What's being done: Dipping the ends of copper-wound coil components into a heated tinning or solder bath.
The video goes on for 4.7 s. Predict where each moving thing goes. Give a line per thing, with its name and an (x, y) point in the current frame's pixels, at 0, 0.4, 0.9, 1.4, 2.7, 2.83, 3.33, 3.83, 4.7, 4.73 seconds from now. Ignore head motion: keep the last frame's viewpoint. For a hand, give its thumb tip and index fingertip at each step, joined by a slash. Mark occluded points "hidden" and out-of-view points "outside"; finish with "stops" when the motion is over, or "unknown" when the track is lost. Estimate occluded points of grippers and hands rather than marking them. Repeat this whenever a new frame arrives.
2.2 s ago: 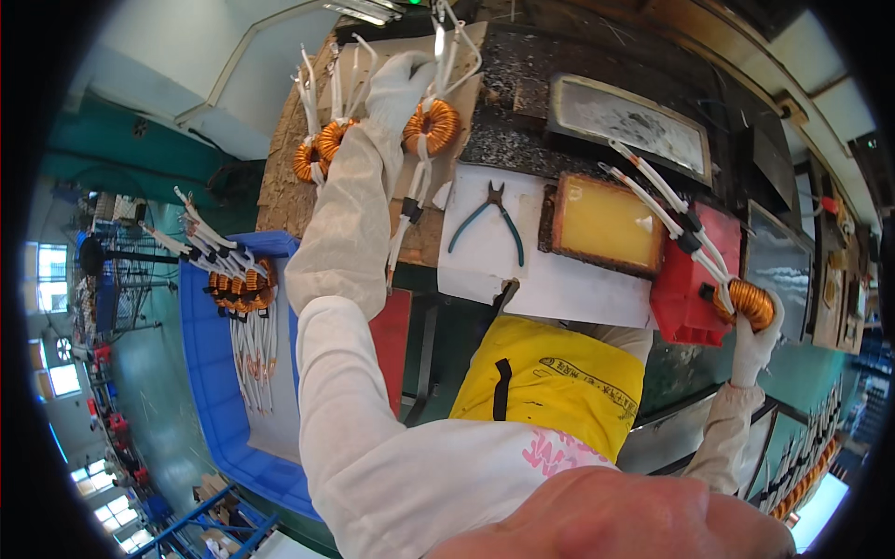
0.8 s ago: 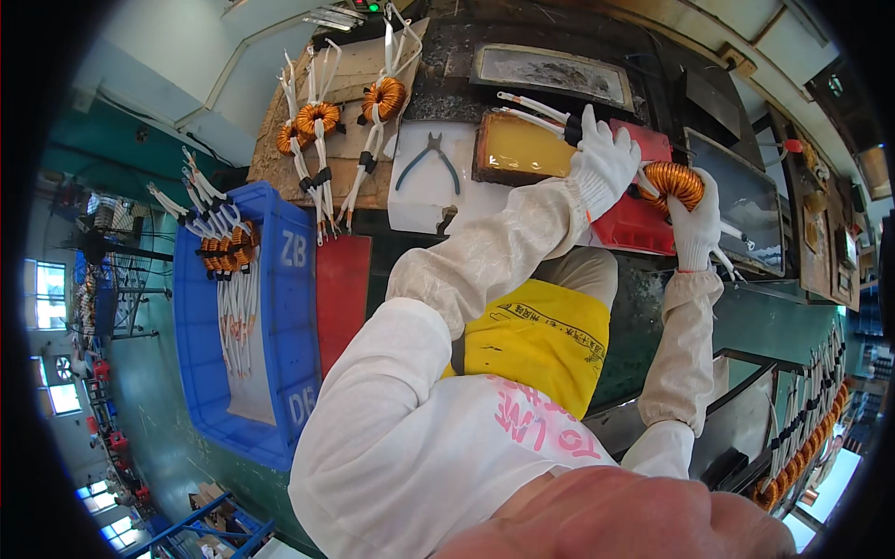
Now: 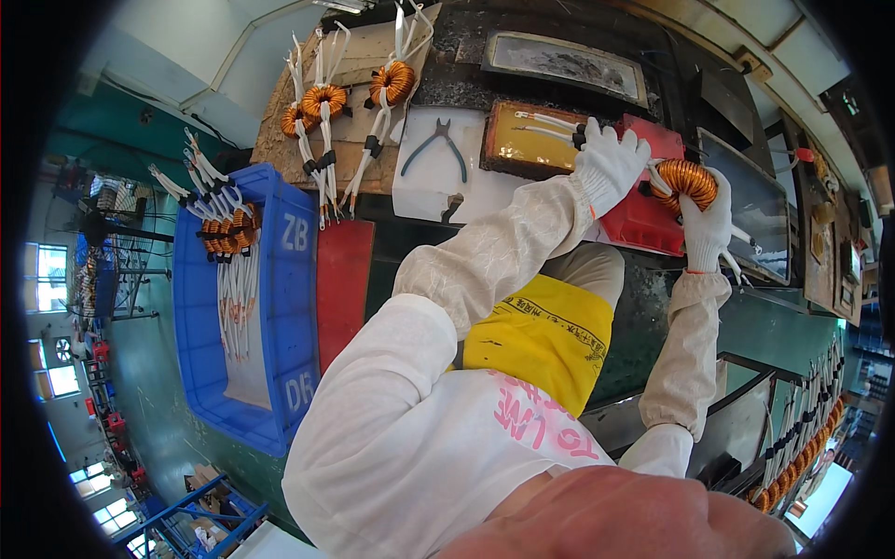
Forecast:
copper-wound toroidal coil with white leads: (684, 184) (685, 183) (685, 183) (684, 183) (680, 158) (680, 156) (679, 154) (679, 153) stops
left hand: (628, 160)/(631, 148) (627, 161)/(633, 149) (627, 160)/(633, 147) (625, 161)/(632, 149) (649, 130)/(652, 123) stops

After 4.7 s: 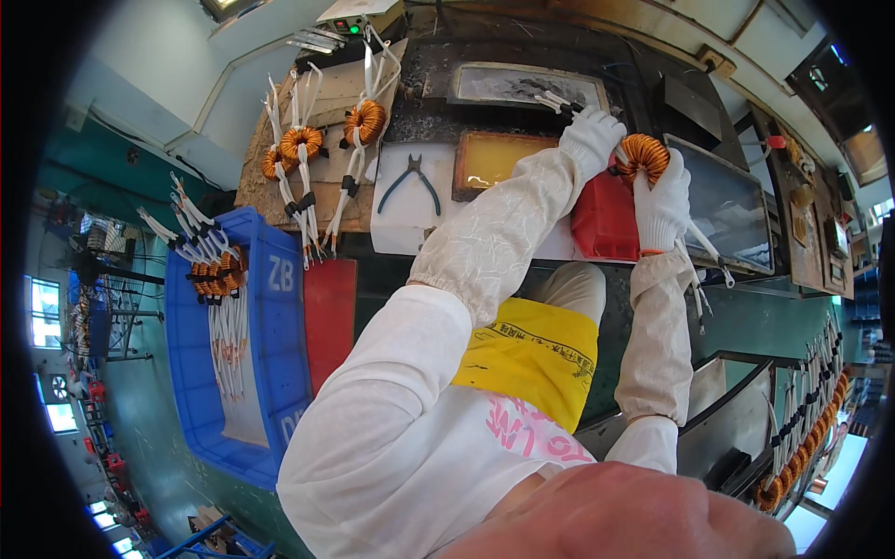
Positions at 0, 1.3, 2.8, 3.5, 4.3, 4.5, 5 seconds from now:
copper-wound toroidal coil with white leads: (640, 158) (641, 159) (643, 161) (653, 175) (663, 188) (670, 184) (671, 199)
left hand: (612, 142)/(619, 134) (612, 142)/(620, 135) (614, 143)/(620, 135) (625, 156)/(628, 148) (604, 243)/(622, 221) (607, 238)/(620, 218) (604, 245)/(620, 220)
right hand: (643, 169)/(671, 150) (645, 171)/(671, 155) (644, 171)/(673, 156) (653, 189)/(682, 172) (659, 193)/(686, 184) (664, 187)/(693, 185) (664, 201)/(693, 207)

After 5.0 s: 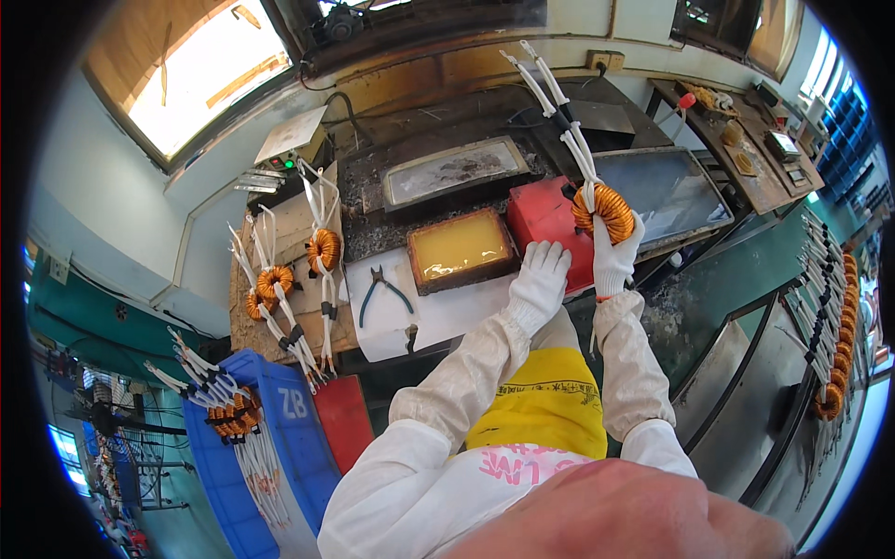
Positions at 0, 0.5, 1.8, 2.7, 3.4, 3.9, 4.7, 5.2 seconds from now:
copper-wound toroidal coil with white leads: (603, 212) (601, 215) (592, 208) (597, 214) (579, 233) (580, 233) (598, 224) (670, 254)
left hand: (562, 282)/(566, 253) (560, 282)/(565, 253) (560, 159)/(570, 132) (582, 220)/(553, 190) (558, 225)/(554, 206) (559, 223)/(550, 205) (581, 229)/(548, 201) (589, 230)/(563, 201)
right hand: (597, 217)/(625, 208) (594, 220)/(624, 212) (585, 216)/(613, 203) (589, 221)/(618, 209) (573, 246)/(599, 226) unknown

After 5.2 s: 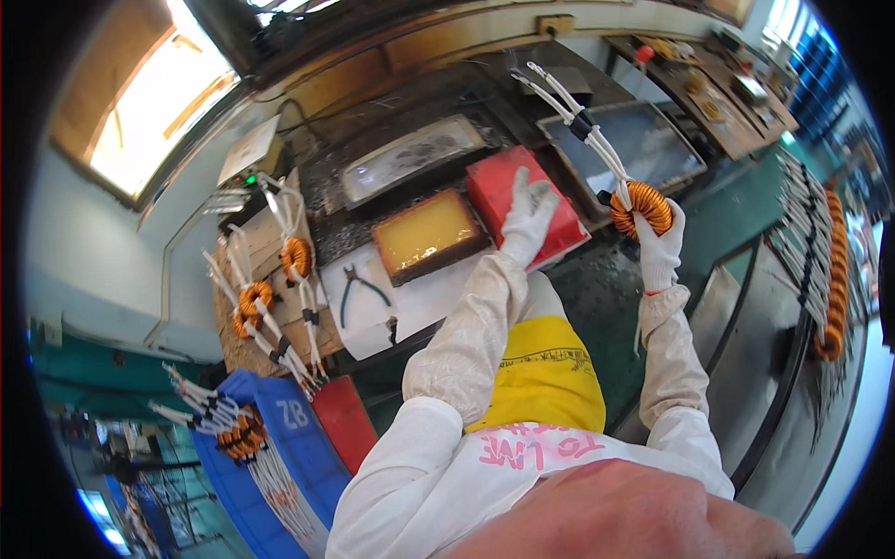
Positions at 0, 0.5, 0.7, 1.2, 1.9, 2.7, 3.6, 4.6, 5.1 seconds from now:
copper-wound toroidal coil with white leads: (640, 210) (691, 263) (692, 261) (777, 227) (799, 435) (812, 402) (824, 363) stops
left hand: (553, 196)/(523, 170) (553, 197)/(527, 170) (552, 196)/(528, 170) (547, 197)/(522, 168) (550, 199)/(529, 171) (544, 198)/(527, 172) (540, 196)/(526, 174) (318, 277)/(311, 268) (317, 267)/(297, 256)
right hand: (639, 213)/(662, 201) (693, 263)/(713, 252) (694, 260)/(714, 248) (779, 241)/(791, 213) (802, 445)/(820, 432) (807, 392)/(832, 403) (781, 354)/(799, 349) (580, 310)/(555, 314) (578, 313)/(555, 313)

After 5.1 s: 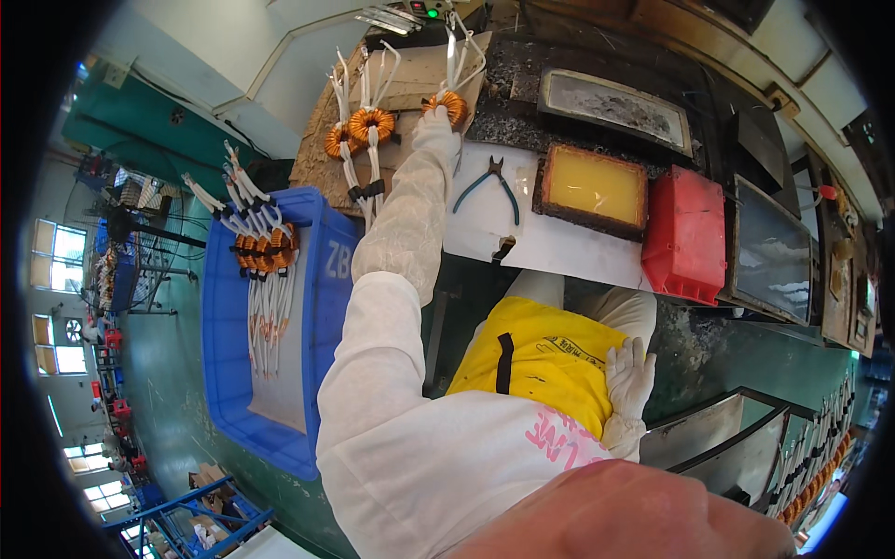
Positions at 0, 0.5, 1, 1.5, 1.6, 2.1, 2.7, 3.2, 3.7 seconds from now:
copper-wound toroidal coil with white leads: (446, 110) (444, 111) (436, 126) (589, 345) (600, 364) (589, 353) (596, 358) (591, 356) (607, 379)
left hand: (457, 135)/(443, 112) (450, 133)/(434, 113) (448, 154)/(426, 128) (564, 355)/(592, 335) (577, 362)/(596, 351) (591, 343)/(594, 335) (585, 342)/(587, 328) (593, 350)/(594, 331) (602, 388)/(606, 347)
right hand: (656, 355)/(639, 339) (655, 349)/(639, 335) (651, 349)/(636, 333) (687, 396)/(677, 364) (678, 403)/(672, 377) (660, 378)/(653, 374) (678, 357)/(666, 340) (660, 390)/(651, 394) (604, 383)/(622, 353)

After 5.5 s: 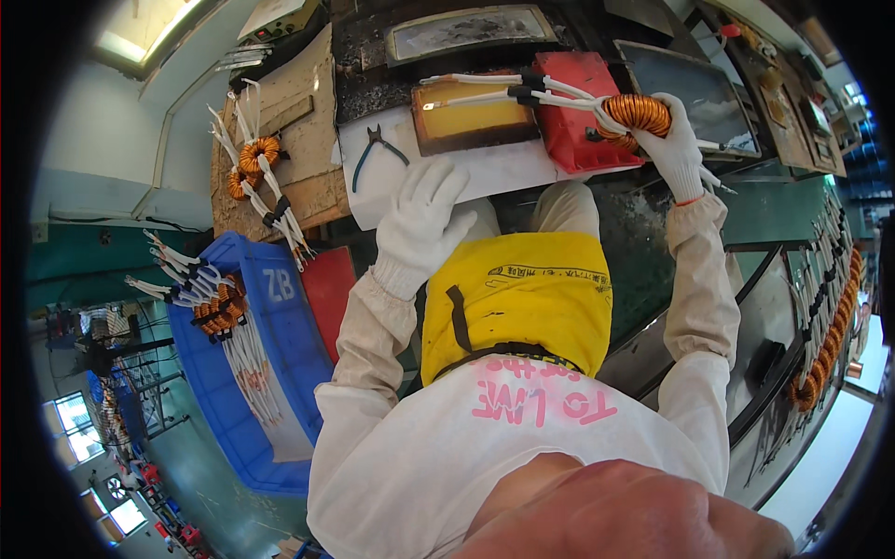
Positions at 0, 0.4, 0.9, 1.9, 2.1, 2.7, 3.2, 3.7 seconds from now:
copper-wound toroidal coil with white leads: (633, 117) (624, 97) (622, 96) (619, 96) (619, 95) (606, 76) (602, 66) (601, 64)
left hand: (463, 211)/(461, 162) (522, 176)/(528, 141) (534, 90)/(534, 69) (535, 97)/(534, 78) (533, 92)/(533, 73) (543, 52)/(541, 46) (546, 44)/(546, 38) (546, 43)/(547, 38)
right hand: (638, 130)/(654, 99) (629, 103)/(642, 74) (628, 101)/(639, 74) unknown

